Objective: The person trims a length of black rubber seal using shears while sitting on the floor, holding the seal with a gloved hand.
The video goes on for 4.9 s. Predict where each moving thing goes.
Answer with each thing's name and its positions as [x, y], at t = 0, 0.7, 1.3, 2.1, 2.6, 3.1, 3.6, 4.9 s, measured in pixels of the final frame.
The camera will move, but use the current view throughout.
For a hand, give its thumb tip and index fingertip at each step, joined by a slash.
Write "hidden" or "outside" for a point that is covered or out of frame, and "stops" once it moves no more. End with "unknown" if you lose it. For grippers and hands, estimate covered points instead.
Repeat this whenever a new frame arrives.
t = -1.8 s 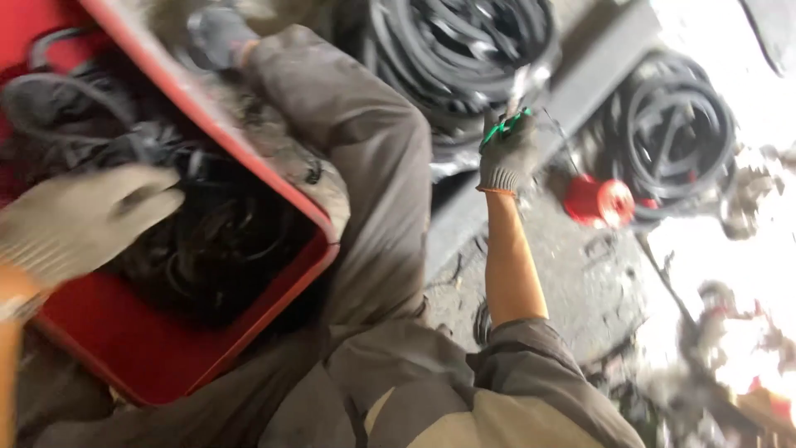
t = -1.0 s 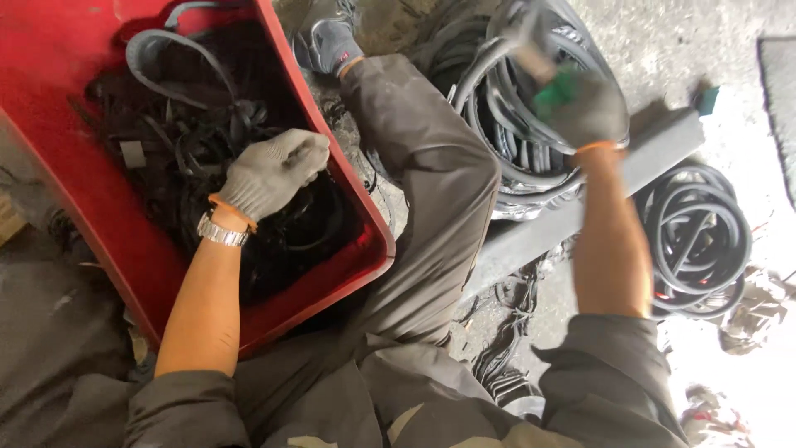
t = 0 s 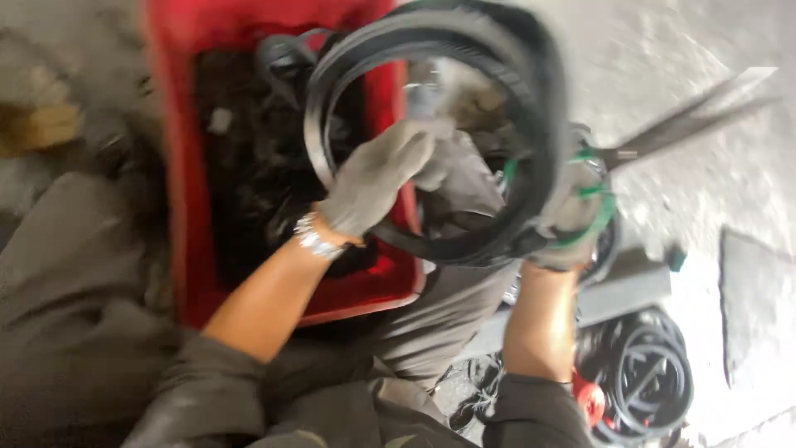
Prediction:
green-handled shears: [609, 159] [483, 147] [415, 104] [467, 115] [618, 124] [577, 75] [549, 90] [573, 99]
black rubber seal ring: [435, 131] [327, 146] [320, 172] [346, 173] [439, 118] [353, 125] [360, 116] [415, 144]
left hand: [423, 142]/[445, 135] [421, 134]/[426, 141] [404, 139]/[413, 152] [417, 155]/[420, 158] [376, 158]/[375, 168] [384, 131]/[394, 116] [466, 161]/[466, 167] [426, 204]/[447, 179]
right hand: [554, 178]/[559, 150] [452, 150]/[467, 136] [404, 126]/[424, 118] [439, 123]/[455, 119] [607, 122]/[602, 117] [549, 107]/[550, 96] [497, 119]/[514, 97] [544, 130]/[543, 115]

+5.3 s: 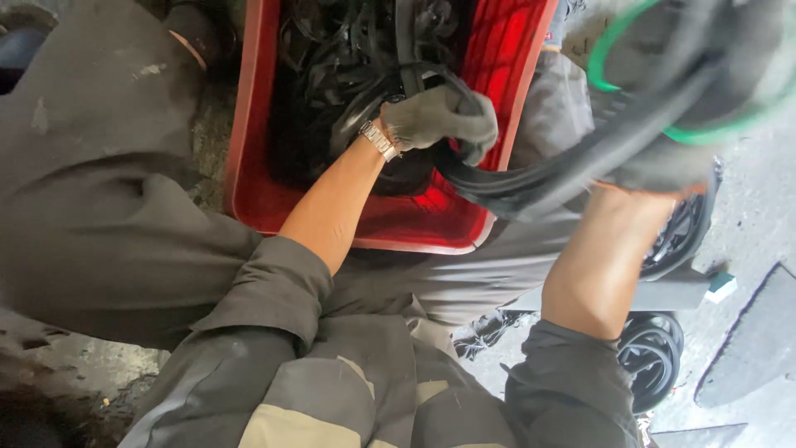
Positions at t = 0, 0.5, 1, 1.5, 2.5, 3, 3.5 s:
green-handled shears: [703, 75] [436, 85] [595, 143] [587, 134] [580, 132] [567, 130] [554, 186]
black rubber seal ring: [572, 106] [400, 40] [471, 117] [484, 115] [497, 115] [490, 110] [480, 117]
left hand: [491, 133]/[486, 144] [455, 10]/[461, 34] outside [432, 65]/[390, 54] [419, 143]/[417, 137] [367, 17]/[363, 32] [499, 44]/outside
right hand: [647, 51]/[632, 41] [404, 127]/[444, 95] [560, 183]/[554, 168] [558, 164]/[551, 145] [541, 160]/[560, 107] [533, 155]/[533, 128] [541, 166]/[534, 118]

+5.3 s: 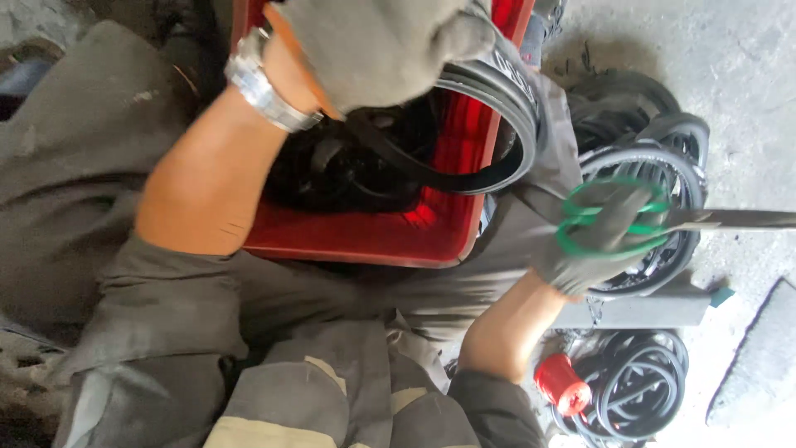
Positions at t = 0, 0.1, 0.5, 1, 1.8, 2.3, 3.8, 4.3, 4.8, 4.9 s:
green-handled shears: [672, 221] [615, 213] [580, 80] [529, 78] [612, 166] [644, 226] [520, 148] [650, 268] [624, 284] [611, 283]
black rubber seal ring: [442, 106] [434, 92] [446, 111] [470, 82] [473, 132] [529, 135] [420, 107] [496, 173] [494, 181] [488, 175]
left hand: [477, 33]/[474, 18] [472, 15]/outside [489, 92]/[456, 73] [489, 88]/[464, 74] outside [388, 25]/[381, 30] [515, 70]/[503, 76] outside [508, 63]/[491, 63] [494, 39]/[477, 46]
right hand: [623, 187]/[597, 172] [612, 209]/[587, 183] [559, 99]/[524, 60] [480, 93]/[489, 62] [522, 196]/[517, 138] [530, 211]/[527, 160] [486, 153]/[474, 137] [592, 263]/[605, 252] [560, 258]/[587, 236] [550, 259]/[576, 230]

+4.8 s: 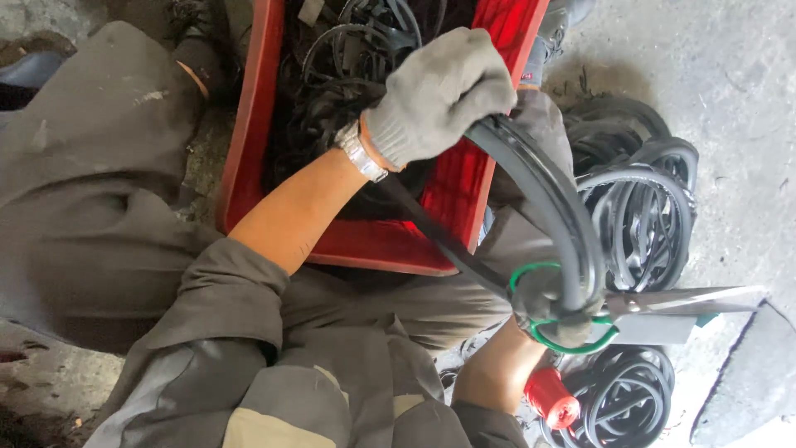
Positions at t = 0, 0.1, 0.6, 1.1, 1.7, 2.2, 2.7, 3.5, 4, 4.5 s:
green-handled shears: [622, 304] [610, 302] [518, 169] [605, 253] [551, 223] [532, 239] [674, 335] [485, 220] [480, 193] [479, 223]
black rubber seal ring: [498, 199] [492, 193] [430, 166] [474, 178] [444, 162] [444, 177] [539, 209] [417, 100] [402, 101] [401, 107]
left hand: [517, 90]/[500, 89] [504, 67]/[487, 72] [535, 146]/[465, 145] [390, 2]/[391, 7] outside/[412, 40] [474, 76]/[483, 65] outside outside/[481, 17] [378, 11]/[462, 12] [384, 35]/[436, 70]
right hand: [560, 276]/[586, 255] [551, 276]/[576, 249] [483, 190]/[475, 175] [560, 253]/[578, 243] [537, 236]/[526, 210] [494, 245]/[496, 228] [597, 307]/[619, 309] [447, 231]/[461, 188] [431, 188]/[450, 166] [455, 211]/[475, 203]

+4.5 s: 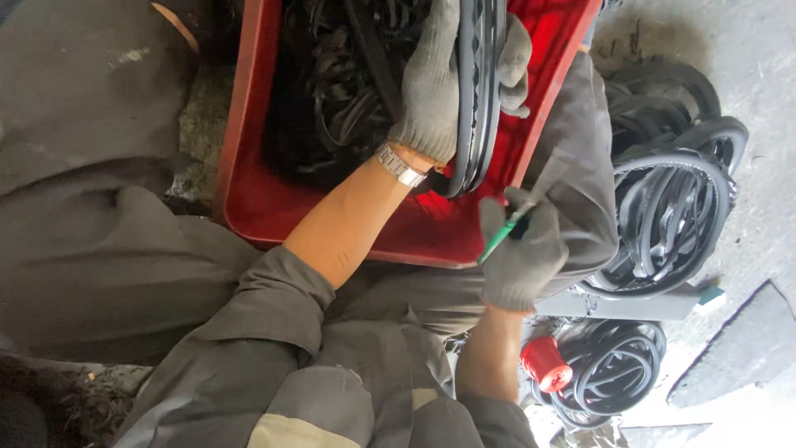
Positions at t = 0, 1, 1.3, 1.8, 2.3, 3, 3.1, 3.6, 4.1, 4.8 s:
green-handled shears: [517, 217] [472, 203] [473, 201] [472, 197] [472, 190] [474, 197] [474, 196] [474, 189] [474, 180] [478, 190]
black rubber seal ring: [454, 81] [449, 98] stops
left hand: outside/[506, 36] [434, 30]/[467, 55] [440, 27]/[475, 56] [439, 25]/[477, 57] [439, 20]/[481, 54] [441, 16]/[484, 53] [441, 17]/[484, 53] [443, 16]/[484, 51] [441, 21]/[485, 54] [436, 15]/[483, 42]
right hand: [491, 201]/[514, 192] [455, 223]/[481, 213] [454, 221]/[484, 209] [453, 218]/[483, 203] [451, 212]/[481, 192] [460, 219]/[481, 206] [460, 218]/[478, 211] [456, 212]/[477, 210] [454, 204]/[478, 203] [462, 218]/[483, 205]

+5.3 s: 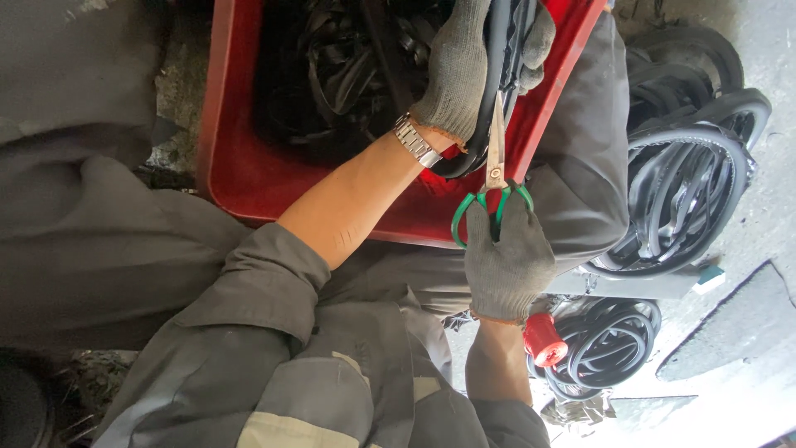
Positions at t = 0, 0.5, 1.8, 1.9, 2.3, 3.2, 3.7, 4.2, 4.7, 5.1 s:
green-handled shears: [495, 175] [494, 172] [501, 140] [507, 133] [523, 112] [549, 115] [500, 161] [494, 148] [500, 142] [498, 158]
black rubber seal ring: [480, 67] [481, 67] [480, 63] [484, 62] [488, 61] [478, 61] [460, 69] [463, 70] stops
left hand: outside/[527, 23] outside/[530, 14] outside/[538, 19] outside/[550, 22] [503, 13]/[544, 34] outside/[539, 18] outside/[516, 2] outside/[520, 7] outside/[518, 27] outside/[505, 25]
right hand: [473, 201]/[499, 195] [473, 197]/[501, 189] [478, 169]/[504, 170] [482, 163]/[508, 168] [497, 146]/[524, 152] [554, 139]/[531, 142] [499, 187]/[484, 178] [468, 181]/[502, 174] [478, 177]/[515, 160] [476, 184]/[503, 180]

